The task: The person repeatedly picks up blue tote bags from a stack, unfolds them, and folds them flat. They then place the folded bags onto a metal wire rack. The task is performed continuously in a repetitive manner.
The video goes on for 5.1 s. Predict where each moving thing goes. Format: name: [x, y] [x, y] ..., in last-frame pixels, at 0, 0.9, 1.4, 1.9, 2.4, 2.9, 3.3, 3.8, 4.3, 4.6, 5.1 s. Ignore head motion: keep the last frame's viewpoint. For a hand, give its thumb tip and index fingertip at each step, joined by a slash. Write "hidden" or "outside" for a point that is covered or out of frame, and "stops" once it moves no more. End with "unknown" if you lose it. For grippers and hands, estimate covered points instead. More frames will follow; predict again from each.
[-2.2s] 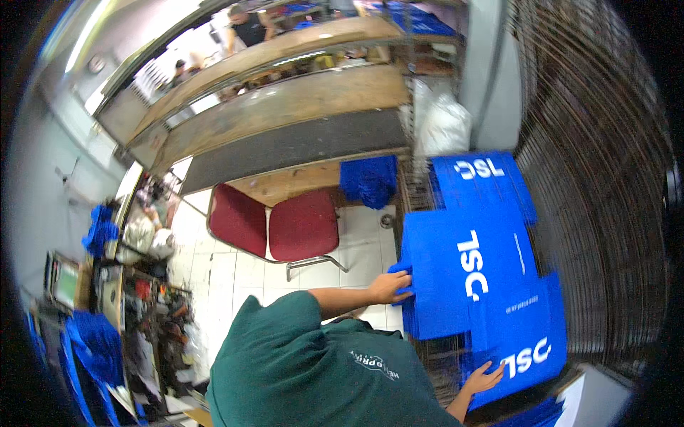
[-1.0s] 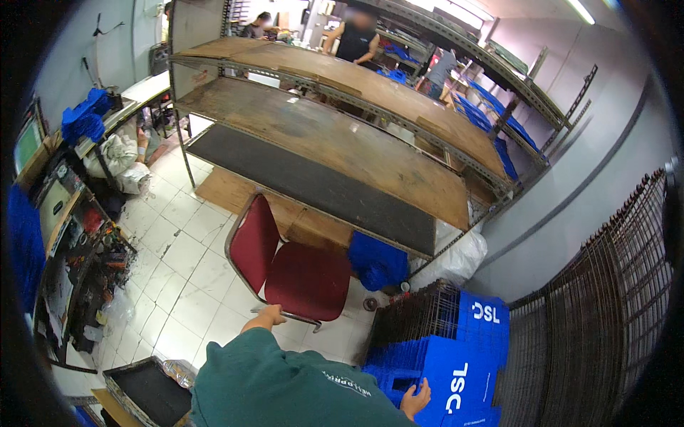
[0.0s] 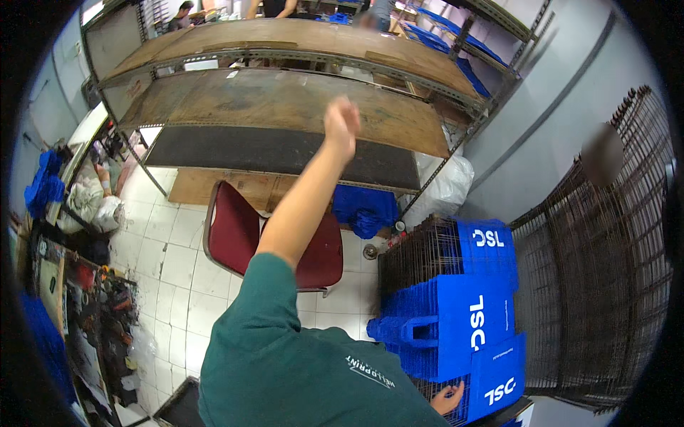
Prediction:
blue DSL tote bag: hidden outside outside [566, 354] [485, 268] [437, 247] [442, 269] [419, 272] [389, 233] [351, 234] [343, 195]
left hand: [349, 108]/[350, 113] [378, 362]/[375, 356] [394, 371]/[382, 366] [365, 349]/[364, 343] [365, 344]/[366, 343] [361, 353]/[362, 343] [319, 314]/[299, 289] [331, 252]/[318, 207] [386, 176]/[381, 187] [380, 139]/[374, 155] [329, 82]/[341, 96]
right hand: [449, 390]/[463, 383] outside outside [595, 347]/[608, 325] [593, 239]/[580, 184] [546, 230]/[521, 186] [529, 246]/[503, 225] [539, 222]/[535, 209] [497, 172]/[496, 137] [445, 265]/[446, 242] [402, 285]/[368, 290]

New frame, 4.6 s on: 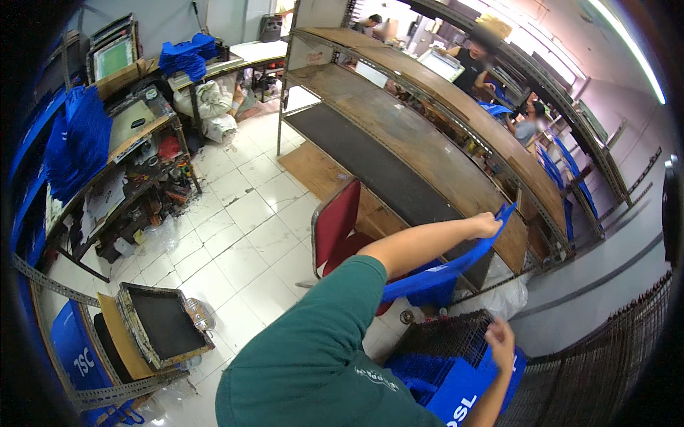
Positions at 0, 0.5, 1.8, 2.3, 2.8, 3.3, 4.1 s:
blue DSL tote bag: [444, 273] [468, 241] [513, 295] [537, 324] [548, 335] [528, 349] [497, 362]
left hand: [502, 221]/[490, 231] [504, 168]/[499, 179] [541, 212]/[542, 228] [573, 240]/[572, 253] [591, 276]/[590, 283] [540, 300]/[537, 307] [491, 320]/[493, 314]
right hand: [487, 334]/[496, 319] [446, 334]/[421, 323] [540, 383]/[545, 371] [538, 409]/[548, 394] [559, 389]/[564, 384] [498, 391]/[509, 395] [459, 388]/[460, 390]

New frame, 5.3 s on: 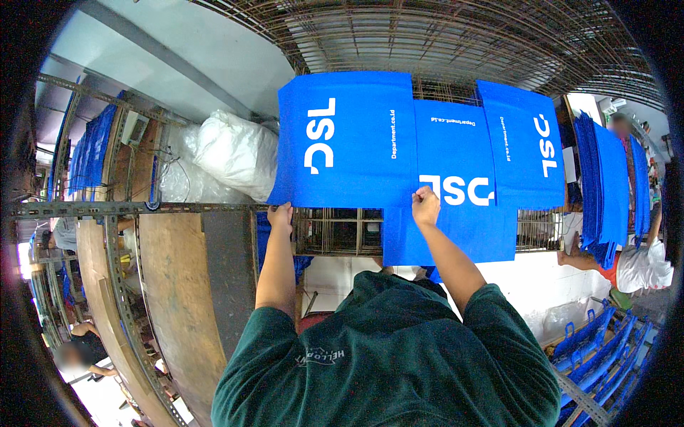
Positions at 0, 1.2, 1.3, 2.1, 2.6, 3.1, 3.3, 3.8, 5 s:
metal wire rack shelf: hidden outside outside [430, 170] [434, 162] [441, 157] stops
blue DSL tote bag: hidden hidden hidden hidden hidden hidden hidden [657, 219] [642, 224]
left hand: [289, 202]/[273, 203] [320, 297]/[303, 296] [328, 310]/[311, 310] [380, 357]/[371, 358] [383, 347]/[373, 345] [383, 323]/[372, 318] [396, 308]/[384, 301] [452, 305]/[443, 297] [601, 248]/[589, 238]

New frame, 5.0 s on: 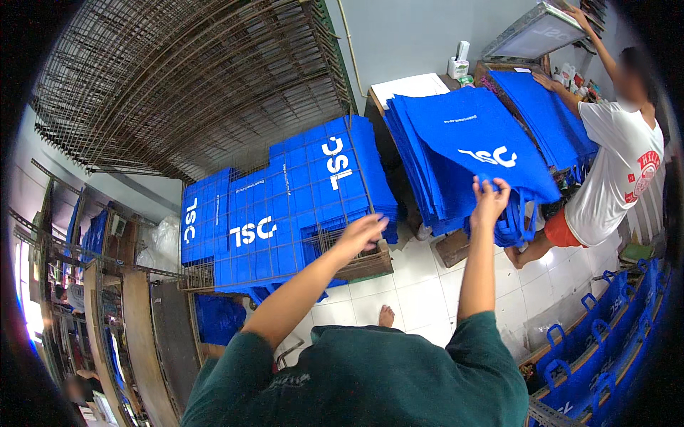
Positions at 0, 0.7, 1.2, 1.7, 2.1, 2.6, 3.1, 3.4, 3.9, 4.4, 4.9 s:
blue DSL tote bag: [479, 144] [323, 205] [191, 238] [225, 232] [234, 238] [237, 236] [241, 235] [243, 234] [244, 233] stops
left hand: [378, 224]/[377, 222] [280, 192]/[289, 166] [160, 252]/[161, 228] [214, 276]/[205, 264] [218, 280]/[208, 270] stops
right hand: [482, 182]/[493, 180] [426, 269]/[425, 248] [275, 240]/[281, 197] [302, 257]/[306, 235] [309, 266]/[311, 250] [312, 267]/[312, 260] [318, 268]/[317, 258] stops

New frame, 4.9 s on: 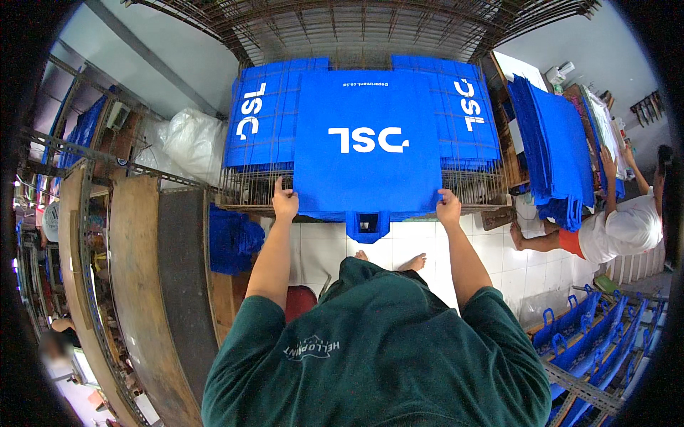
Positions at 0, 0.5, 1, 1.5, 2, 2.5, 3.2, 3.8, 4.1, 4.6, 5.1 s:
left hand: [294, 194]/[279, 177] [294, 194]/[279, 177] [281, 197]/[261, 186] [288, 288]/[279, 279] [333, 256]/[328, 248] [354, 277]/[346, 271] [373, 288]/[366, 284] [374, 293]/[368, 287] [382, 292]/[376, 288] [372, 297]/[366, 294] [359, 312]/[351, 305]
right hand: [441, 202]/[440, 192] [440, 202]/[439, 192] [449, 198]/[453, 191] [482, 266]/[485, 261] [483, 255]/[485, 249] [499, 270]/[501, 267] [504, 257]/[505, 252] [503, 248]/[504, 243] [517, 230]/[517, 228] [577, 195]/[575, 191] [598, 206]/[586, 204]

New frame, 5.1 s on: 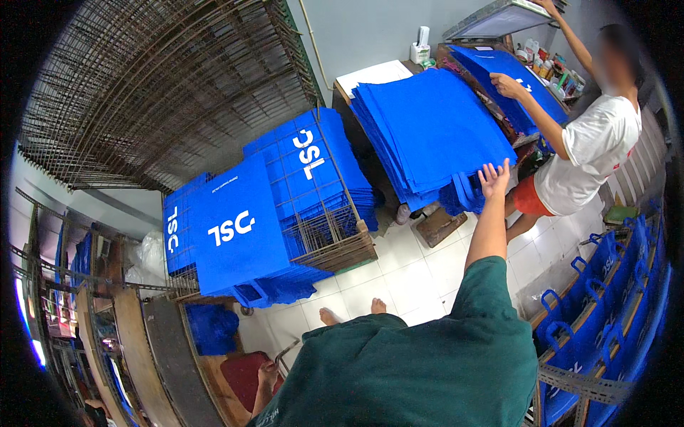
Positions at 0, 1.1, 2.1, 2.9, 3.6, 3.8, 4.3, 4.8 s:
blue DSL tote bag: [511, 83] [510, 164] [242, 180] [292, 163] stops
left hand: [279, 365]/[273, 360] [316, 232]/[362, 239] [164, 222]/[169, 197] [247, 214]/[245, 206] [248, 221]/[245, 212] [249, 220]/[242, 211] [259, 229]/[246, 226] [262, 225]/[253, 228]
right hand: [508, 159]/[500, 166] [578, 149]/[571, 132] [360, 159]/[360, 145] [368, 151]/[374, 158] [360, 155]/[369, 157] [361, 155]/[369, 155] [375, 156]/[373, 153] [374, 152]/[372, 153]

